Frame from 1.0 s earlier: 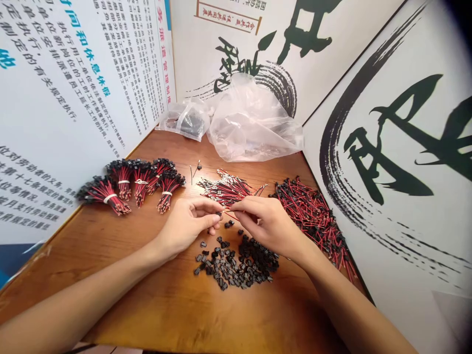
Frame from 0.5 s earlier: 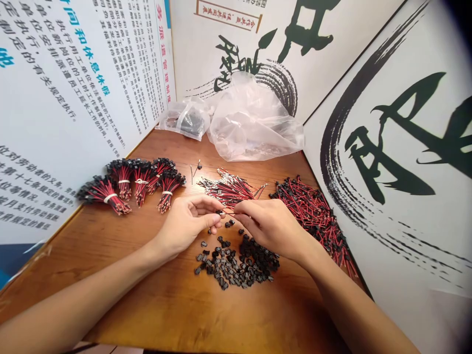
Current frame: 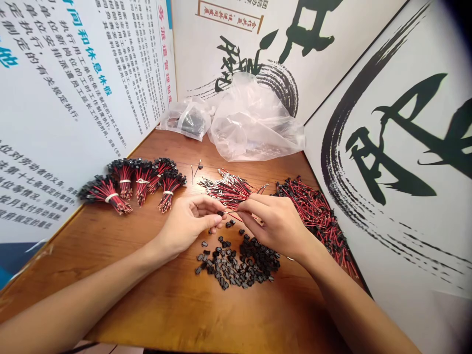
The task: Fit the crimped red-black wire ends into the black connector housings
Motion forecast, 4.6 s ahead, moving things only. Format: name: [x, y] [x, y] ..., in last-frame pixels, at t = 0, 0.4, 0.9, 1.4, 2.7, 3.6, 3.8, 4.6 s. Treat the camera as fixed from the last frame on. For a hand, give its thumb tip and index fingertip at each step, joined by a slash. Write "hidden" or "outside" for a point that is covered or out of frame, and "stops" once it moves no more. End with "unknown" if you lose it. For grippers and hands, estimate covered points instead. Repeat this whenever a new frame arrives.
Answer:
black connector housing: [221, 213] [221, 213] [221, 213] [223, 215] [226, 226] [224, 219] [221, 217] [221, 216]
red crimped wire: [233, 216] [234, 217] [234, 217] [234, 218] [231, 226] hidden hidden hidden
black crimped wire: hidden hidden hidden hidden hidden hidden [238, 197] [230, 215]
left hand: [226, 220]/[225, 211] [227, 219]/[224, 211] [226, 221]/[225, 211] [229, 221]/[228, 213] [230, 229]/[231, 226] [225, 223]/[225, 217] stops
right hand: [241, 211]/[241, 216] [241, 209]/[242, 215] [244, 210]/[246, 218] [245, 212]/[246, 221] [233, 227]/[231, 233] [235, 194]/[235, 196] [238, 193]/[238, 197] [236, 214]/[235, 220]

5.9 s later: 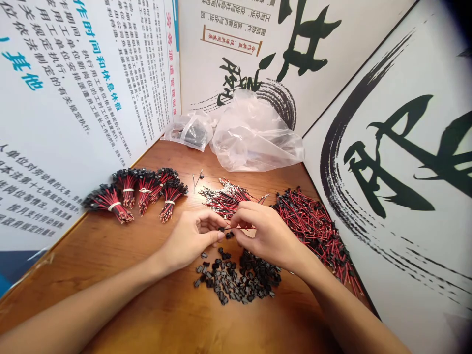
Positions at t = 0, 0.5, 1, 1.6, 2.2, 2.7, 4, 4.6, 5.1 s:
black connector housing: hidden hidden hidden hidden hidden hidden hidden [214, 216] [224, 227]
black crimped wire: hidden hidden hidden hidden hidden hidden [256, 206] [233, 219] [230, 226]
left hand: [226, 234]/[228, 227] [227, 235]/[228, 228] [226, 236]/[229, 230] [226, 238]/[224, 240] [223, 232]/[222, 232] [223, 220]/[221, 219] [211, 223]/[219, 218] [217, 215]/[217, 218] [228, 225]/[225, 228]
right hand: [237, 227]/[235, 233] [238, 227]/[236, 233] [236, 230]/[234, 236] [229, 233]/[231, 237] [229, 230]/[230, 235] [291, 202]/[288, 209] [264, 214]/[259, 211] [244, 235]/[238, 213] [227, 230]/[228, 227]

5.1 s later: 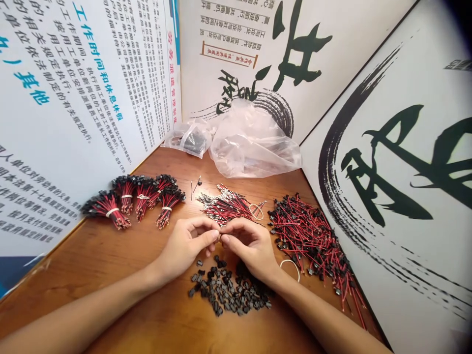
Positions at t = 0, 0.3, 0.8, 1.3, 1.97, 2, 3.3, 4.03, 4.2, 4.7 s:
black connector housing: [219, 234] [221, 235] [220, 234] [219, 232] [221, 236] [221, 236] [219, 240] [220, 239] [220, 239] [221, 246]
black crimped wire: [225, 234] [243, 225] [239, 230] [246, 231] [240, 236] [239, 236] [238, 237] [239, 236] [239, 238] [235, 248]
left hand: [223, 233]/[220, 236] [224, 240]/[226, 231] [222, 241]/[228, 230] [223, 235]/[220, 231] [224, 240]/[217, 234] [224, 240]/[217, 235] [225, 245]/[219, 237] [225, 245]/[219, 237] [225, 245]/[220, 237] [226, 252]/[218, 247]
right hand: [222, 237]/[223, 234] [230, 231]/[230, 230] [231, 234]/[231, 235] [232, 234]/[232, 236] [231, 239]/[232, 242] [231, 239]/[232, 242] [231, 239]/[230, 243] [232, 238]/[232, 242] [231, 241]/[231, 245] [226, 249]/[229, 257]

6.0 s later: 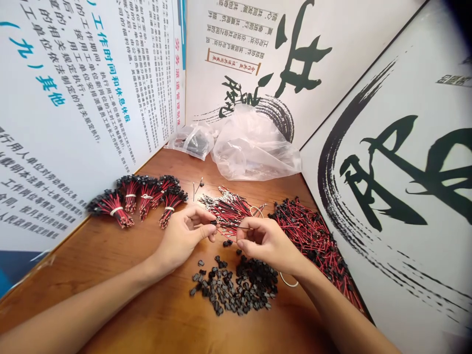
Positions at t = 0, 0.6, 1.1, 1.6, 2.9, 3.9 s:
black connector housing: [214, 223] [217, 224] [217, 227] [217, 228] [224, 245] [224, 248]
black crimped wire: [233, 227] [231, 230] [233, 233] [234, 233] [246, 250] [243, 253]
red crimped wire: [240, 237] [231, 240] [229, 244] [244, 227] [248, 252] [243, 256]
left hand: [220, 226]/[214, 221] [222, 228]/[215, 222] [223, 230]/[216, 227] [224, 233]/[215, 229] [228, 251]/[221, 243] [229, 252]/[221, 247]
right hand: [238, 245]/[241, 246] [220, 241]/[221, 238] [221, 238]/[222, 237] [232, 231]/[232, 232] [232, 249]/[231, 250] [230, 251]/[230, 257]

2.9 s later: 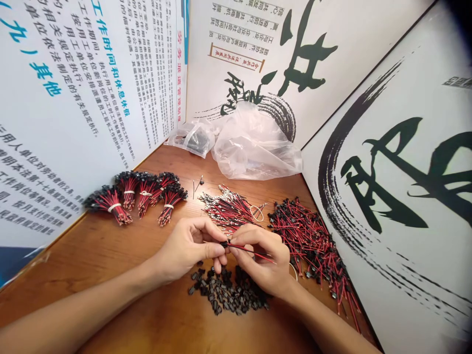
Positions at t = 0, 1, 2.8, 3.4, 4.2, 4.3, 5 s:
left hand: [228, 250]/[221, 243] [229, 252]/[221, 246] [220, 238]/[220, 239] [215, 235]/[217, 239] [223, 245]/[225, 239] [224, 246]/[227, 240] [211, 220]/[218, 221]

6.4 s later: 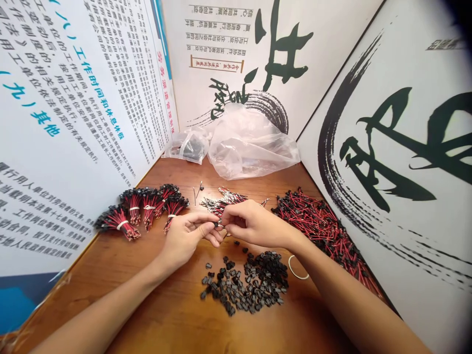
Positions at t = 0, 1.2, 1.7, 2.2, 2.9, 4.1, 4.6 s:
red crimped wire: [223, 226] [223, 222] [219, 222] [217, 218] [225, 228] [231, 239] [233, 239]
left hand: [218, 223]/[221, 221] [218, 226]/[218, 218] [217, 225]/[215, 221] [213, 219]/[211, 212] [216, 224]/[214, 218] [221, 231]/[219, 224] [222, 232]/[220, 225]
right hand: [232, 226]/[226, 232] [225, 225]/[226, 228] [218, 224]/[222, 229] [215, 217]/[220, 226] [238, 234]/[239, 237] [228, 233]/[232, 226] [229, 236]/[234, 226]

